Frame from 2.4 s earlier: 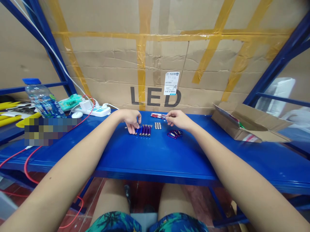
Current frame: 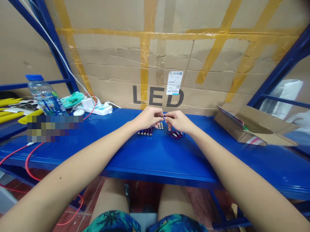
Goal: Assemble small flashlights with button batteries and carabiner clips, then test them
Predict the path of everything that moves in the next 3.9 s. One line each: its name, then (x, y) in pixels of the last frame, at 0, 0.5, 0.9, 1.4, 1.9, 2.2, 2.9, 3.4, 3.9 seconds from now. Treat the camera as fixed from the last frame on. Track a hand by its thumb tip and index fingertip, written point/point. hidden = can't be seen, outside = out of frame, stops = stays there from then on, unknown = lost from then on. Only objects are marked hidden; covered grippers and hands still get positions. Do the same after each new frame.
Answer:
blue carabiner clip: (164, 118) (163, 117) (164, 116) (163, 119) (172, 124) (178, 127) (189, 133) (186, 133) (187, 134)
left hand: (163, 119)/(162, 120) (161, 117)/(164, 117) (163, 115)/(163, 117) (159, 111)/(158, 111) (146, 114)/(146, 112) (141, 119)/(141, 118) (139, 121)/(140, 121) (139, 122)/(140, 121) (160, 115)/(160, 115)
right hand: (165, 119)/(166, 123) (163, 118)/(165, 123) (166, 117)/(165, 120) (166, 119)/(166, 121) (186, 125)/(182, 123) (185, 124)/(182, 124) (192, 133)/(190, 132) (190, 133)/(188, 133) (166, 116)/(168, 115)

